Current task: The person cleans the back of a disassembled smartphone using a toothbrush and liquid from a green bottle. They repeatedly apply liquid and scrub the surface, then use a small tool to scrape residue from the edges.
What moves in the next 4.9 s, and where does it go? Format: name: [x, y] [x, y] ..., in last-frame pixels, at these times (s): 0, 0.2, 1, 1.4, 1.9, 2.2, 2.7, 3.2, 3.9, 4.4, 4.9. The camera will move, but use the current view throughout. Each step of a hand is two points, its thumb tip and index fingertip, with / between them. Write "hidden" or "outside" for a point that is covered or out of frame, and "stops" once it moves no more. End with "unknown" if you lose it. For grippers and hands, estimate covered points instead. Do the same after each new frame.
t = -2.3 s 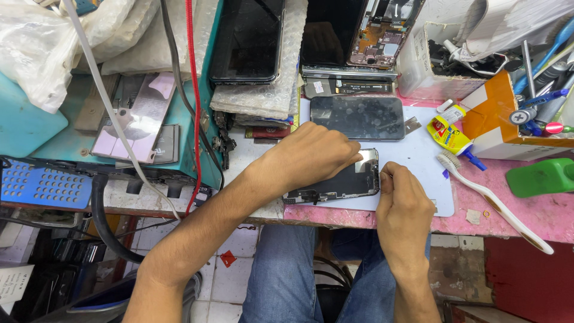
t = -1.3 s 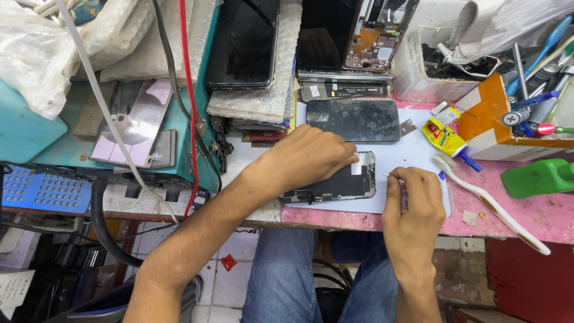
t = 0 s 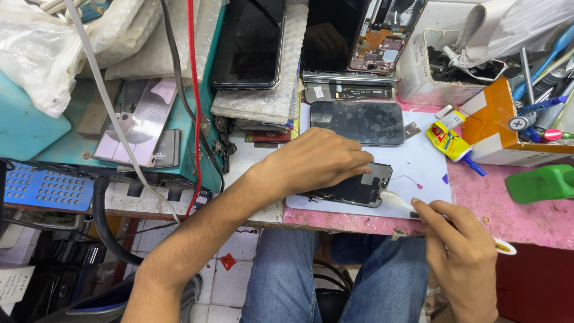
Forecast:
black smartphone display panel: [346, 186] [345, 185] [345, 185] [344, 186] [342, 188] [340, 189] [341, 189] [343, 187] [354, 178] [366, 178] [386, 191]
white and gold toothbrush: [446, 223] [445, 219] [452, 224] [453, 222] [452, 227] [460, 231] [450, 215] [454, 219] [490, 205] [492, 209] [492, 209]
left hand: [364, 175]/[354, 164] [364, 174]/[353, 164] [364, 175]/[354, 165] [364, 175]/[351, 165] [363, 177]/[349, 166] [364, 178]/[348, 168] [363, 176]/[352, 165] [364, 174]/[352, 163] [368, 173]/[361, 161] [372, 145]/[373, 140] [376, 172]/[361, 164]
right hand: [426, 224]/[419, 201] [424, 219]/[417, 196] [430, 222]/[426, 200] [427, 221]/[423, 196] [424, 223]/[419, 199] [427, 222]/[421, 194] [427, 205]/[424, 188] [420, 210]/[420, 197] [464, 190]/[473, 180] [389, 225]/[410, 206] [355, 240]/[409, 208]

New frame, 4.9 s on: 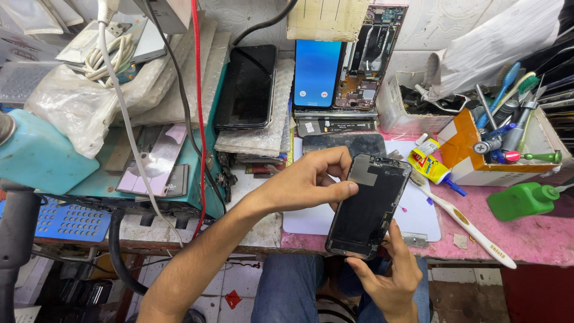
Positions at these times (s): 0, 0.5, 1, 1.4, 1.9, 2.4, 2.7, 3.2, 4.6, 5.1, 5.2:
black smartphone display panel: [369, 206] [372, 209] [373, 210] [372, 211] [364, 204] [379, 209] [377, 211] [392, 212] [387, 218] [372, 215] [370, 213]
left hand: [355, 188]/[343, 183] [354, 200]/[337, 190] [355, 210]/[338, 203] [353, 210]/[359, 190] [356, 190]/[360, 170] [354, 175]/[359, 157] [350, 169]/[358, 164] [339, 178]/[336, 194] [350, 179]/[355, 168] [351, 172]/[352, 168] [350, 170]/[349, 163]
right hand: [348, 255]/[392, 221] [356, 250]/[397, 221] [355, 250]/[396, 218] [353, 249]/[390, 216] [355, 253]/[388, 209] [376, 240]/[390, 220] [375, 240]/[390, 221] [384, 241]/[398, 224] [392, 245]/[415, 222] [383, 241]/[406, 221] [382, 241]/[404, 221]

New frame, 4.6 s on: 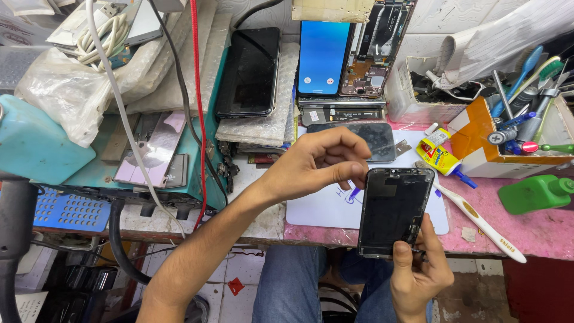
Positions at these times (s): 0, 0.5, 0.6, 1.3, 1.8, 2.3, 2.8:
black smartphone display panel: [395, 212] [380, 209] [378, 207] stops
left hand: [358, 172]/[364, 161] [359, 165]/[360, 160] [357, 163]/[357, 155] [356, 155]/[352, 149] [354, 158]/[352, 162] [352, 159]/[358, 160] [354, 163]/[352, 155]
right hand: [399, 240]/[424, 217] [390, 235]/[414, 216] [389, 235]/[412, 216] stops

